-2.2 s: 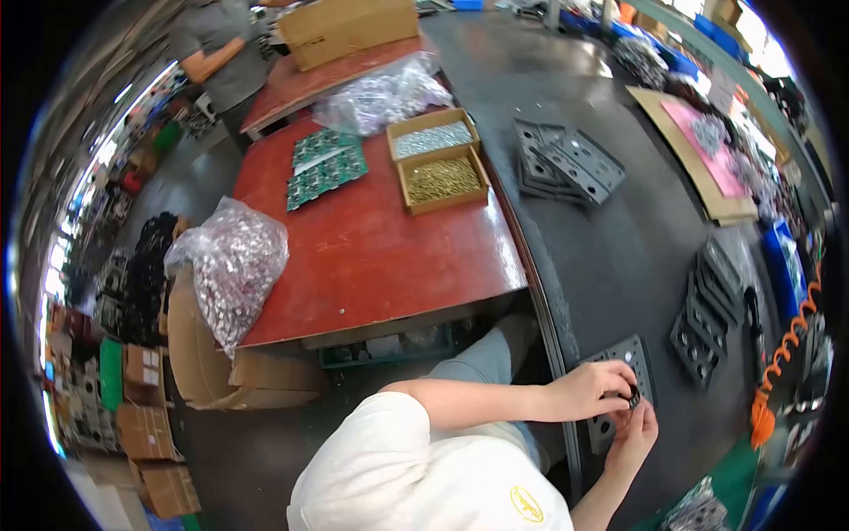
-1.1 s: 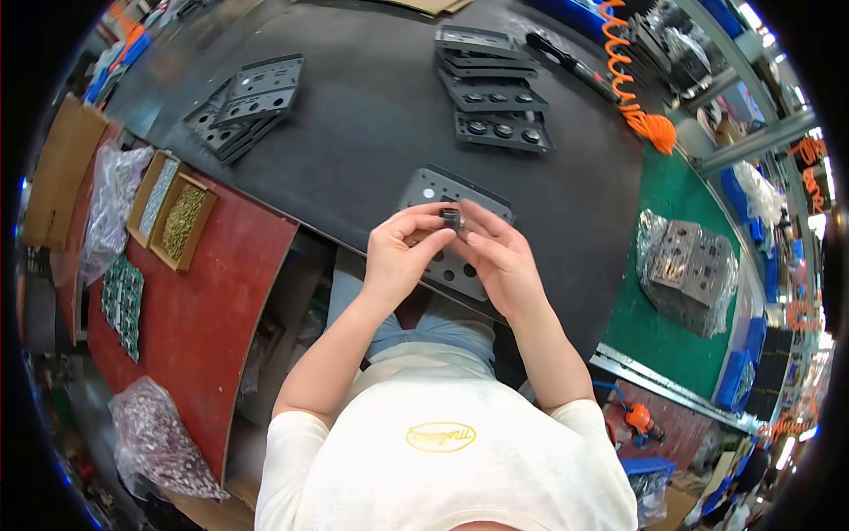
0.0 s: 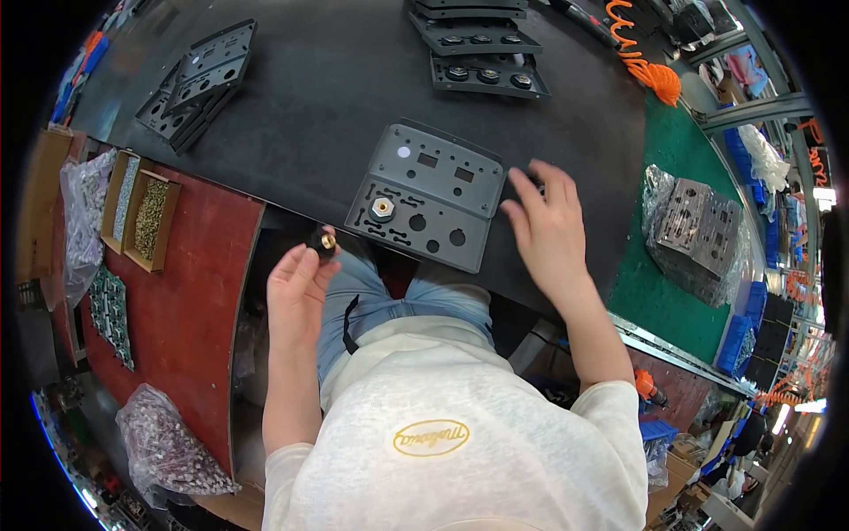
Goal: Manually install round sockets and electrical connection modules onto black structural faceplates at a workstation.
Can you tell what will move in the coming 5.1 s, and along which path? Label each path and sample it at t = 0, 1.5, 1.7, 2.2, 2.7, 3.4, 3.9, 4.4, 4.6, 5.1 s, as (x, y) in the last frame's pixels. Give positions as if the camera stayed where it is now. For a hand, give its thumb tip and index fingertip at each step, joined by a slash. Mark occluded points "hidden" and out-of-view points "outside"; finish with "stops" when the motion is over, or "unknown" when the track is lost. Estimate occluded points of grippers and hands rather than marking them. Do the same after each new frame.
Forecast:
black metal faceplate: (424, 195) (419, 197) (411, 201) (406, 190) (408, 182) stops
black socket with brass stud: (322, 243) (417, 238) (408, 236) (411, 223) (423, 221) stops
black plastic ring washer: hidden (527, 182) (527, 182) (529, 178) (472, 198) (414, 221) stops
left hand: (310, 251)/(321, 239) (404, 275)/(417, 242) (413, 262)/(415, 233) (418, 249)/(415, 218) (433, 248)/(430, 221) (426, 250)/(424, 220) stops
right hand: (513, 207)/(520, 176) (465, 276)/(456, 265) (467, 272)/(458, 248) (535, 191)/(540, 179) (491, 196)/(476, 189) (427, 237)/(430, 210) (433, 226)/(425, 207) (428, 233)/(420, 205) (429, 230)/(425, 208) (435, 233)/(424, 207)

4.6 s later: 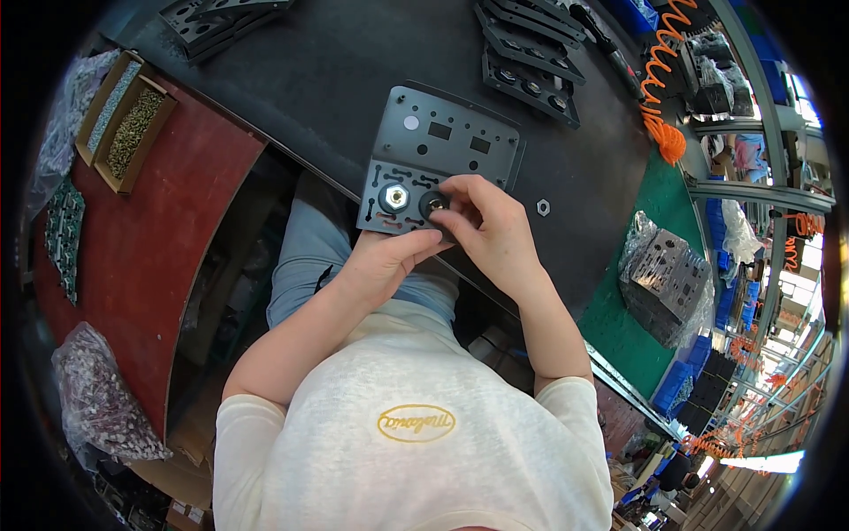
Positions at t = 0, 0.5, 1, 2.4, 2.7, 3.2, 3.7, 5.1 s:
black metal faceplate: (440, 165) (443, 164) (441, 167) (438, 160) (432, 156) (431, 155) (414, 140) hidden
black socket with brass stud: (435, 204) (438, 204) (436, 203) (433, 201) (428, 198) (431, 198) (394, 154) hidden
black plastic ring washer: (434, 206) (436, 204) (434, 203) (431, 202) (425, 199) (427, 199) (386, 152) hidden
silver hex nut: (543, 207) (543, 207) (542, 206) (435, 199) (428, 198) (431, 198) (387, 150) hidden
left hand: (433, 233)/(440, 202) (435, 232)/(440, 200) (434, 227)/(438, 199) (431, 228)/(435, 197) (425, 223)/(429, 190) (431, 225)/(430, 191) (365, 157)/(374, 150) (529, 333)/(523, 329)
right hand: (443, 216)/(445, 193) (450, 220)/(446, 192) (544, 212)/(551, 200) (473, 223)/(459, 207) (459, 231)/(451, 218) (436, 208)/(448, 195) (676, 244)/(697, 246) outside

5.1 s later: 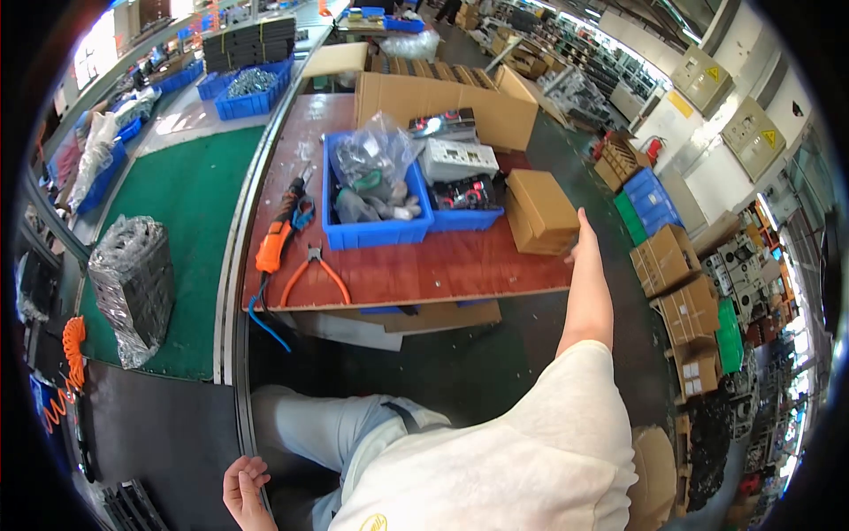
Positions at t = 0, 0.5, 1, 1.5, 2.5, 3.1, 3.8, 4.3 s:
cardboard box of sockets: (543, 204) (546, 210) (549, 215) (550, 214) (302, 302) (194, 518) (159, 484) (142, 465)
left hand: (235, 471)/(241, 455) (249, 480)/(251, 463) (240, 485)/(248, 471) (247, 488)/(250, 474) (260, 473)/(253, 452) outside/(220, 522) (208, 514)/(185, 515) (187, 496)/(174, 500)
right hand: (577, 207)/(577, 227) (563, 219)/(563, 241) (567, 223)/(563, 227) (538, 209)/(517, 224) (396, 270)/(377, 251) (189, 454)/(184, 441) (166, 409)/(139, 416) (146, 396)/(130, 393)

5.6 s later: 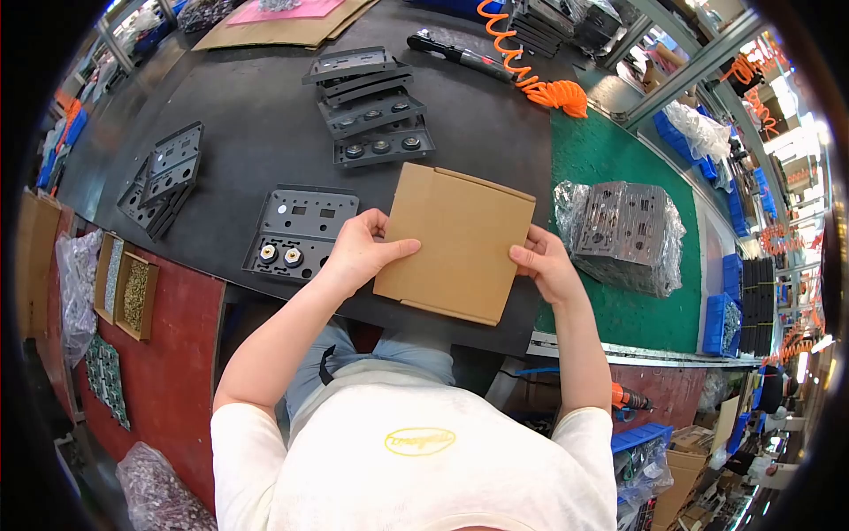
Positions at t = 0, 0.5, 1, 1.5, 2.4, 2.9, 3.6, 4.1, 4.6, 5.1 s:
cardboard box of sockets: (455, 243) (450, 216) (456, 220) (442, 219) (470, 202) (473, 197) (475, 196) (507, 179) stops
small clear bag of screws: hidden (459, 237) (459, 237) (464, 217) (669, 447) (644, 501) (651, 448) (651, 465) (678, 424) (684, 403)
left hand: (418, 243)/(407, 231) (505, 204)/(526, 191) (421, 270)/(431, 251) (439, 283)/(435, 275) (491, 230)/(484, 222) (456, 221)/(472, 210) (447, 218)/(472, 210) (471, 190)/(493, 182) (457, 241)/(485, 224) (402, 263)/(424, 240)
right hand: (512, 246)/(504, 222) (514, 248)/(568, 216) (569, 226)/(568, 216) (456, 246)/(467, 227) (636, 395)/(643, 375) (638, 494)/(648, 488) (636, 439)/(645, 430) (638, 442)/(644, 432) (679, 415)/(682, 412) (688, 400)/(687, 400)

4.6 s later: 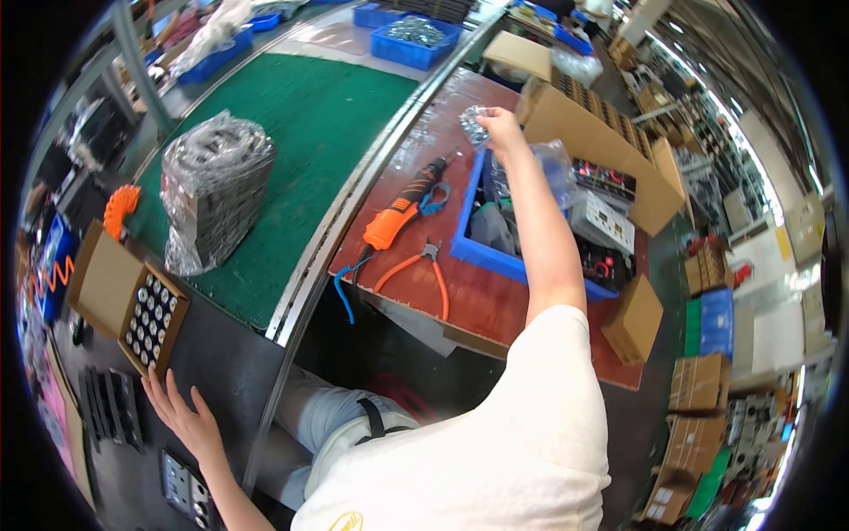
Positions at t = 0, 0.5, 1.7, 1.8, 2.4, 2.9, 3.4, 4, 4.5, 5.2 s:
small clear bag of screws: (475, 125) (468, 109) (413, 158) stops
black socket with brass stud: hidden hidden hidden hidden (146, 342) (172, 431) (194, 482) (184, 468) (185, 465) (178, 437)
black plastic ring washer: hidden hidden hidden hidden hidden hidden hidden hidden (183, 462) (178, 432)
silver hex nut: hidden hidden hidden hidden hidden hidden (193, 480) (188, 469) (184, 460) (180, 430)
left hand: (184, 391)/(164, 371) (196, 443)/(175, 426) outside (229, 530)/(212, 527) (234, 513)/(226, 513) (210, 490)/(195, 493) (205, 492)/(194, 496) (197, 486)/(191, 484) (192, 475)/(185, 470) (185, 445)/(180, 439)
right hand: (472, 118)/(472, 112) (468, 99)/(470, 100) (152, 349)/(145, 350) (153, 345)/(144, 347) (153, 351)/(148, 340) (165, 424)/(164, 427) (191, 467)/(189, 468) (180, 448)/(183, 451) (187, 451)/(173, 448) (183, 425)/(172, 419)

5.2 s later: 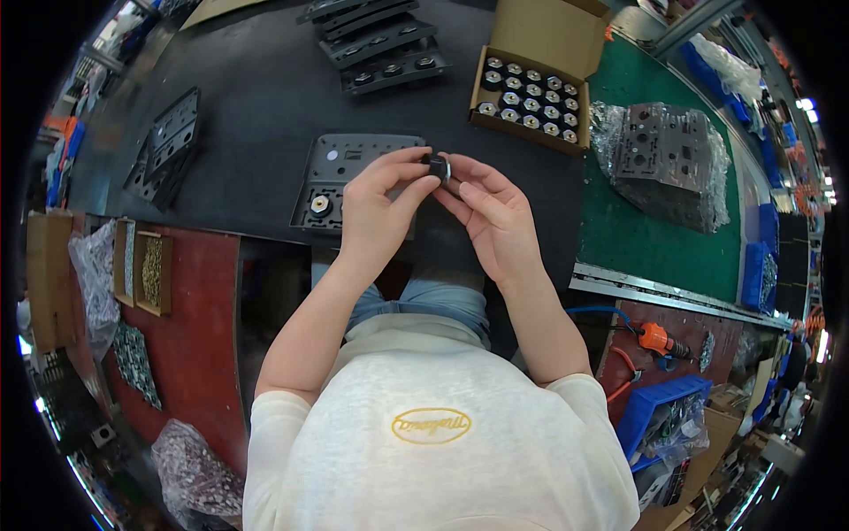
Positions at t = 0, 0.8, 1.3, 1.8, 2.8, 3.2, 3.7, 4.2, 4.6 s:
black metal faceplate: (356, 179) (356, 179) (351, 208) (345, 216) (351, 182) (356, 182) (358, 179) (325, 181) (327, 167)
black socket with brass stud: (294, 196) (294, 196) (331, 222) (333, 254) (346, 208) (349, 209) (349, 208) (326, 212) (324, 199)
black plastic ring washer: (295, 198) (295, 198) (333, 225) (335, 255) (346, 210) (351, 210) (350, 209) (325, 212) (323, 199)
silver hex nut: (293, 194) (293, 194) (331, 221) (333, 254) (346, 207) (350, 208) (350, 207) (326, 212) (324, 199)
black socket with brass stud: (435, 167) (328, 207) (351, 266) (394, 249) (389, 199) (395, 200) (397, 198) hidden hidden
black plastic ring washer: (443, 169) (470, 214) hidden hidden (465, 177) (436, 184) (390, 198) hidden hidden
left hand: (428, 181)/(430, 169) (317, 217)/(325, 208) (331, 267)/(349, 260) (353, 244)/(365, 246) (391, 219)/(391, 197) (397, 220)/(396, 200) (400, 218)/(397, 199) (364, 221)/(380, 215) (361, 205)/(379, 201)
right hand: (467, 182)/(454, 155) (456, 195)/(452, 193) (403, 266)/(413, 260) (407, 285)/(415, 277) (462, 166)/(452, 159) (438, 184)/(433, 177) (393, 188)/(393, 173) (378, 212)/(380, 203) (369, 199)/(370, 188)

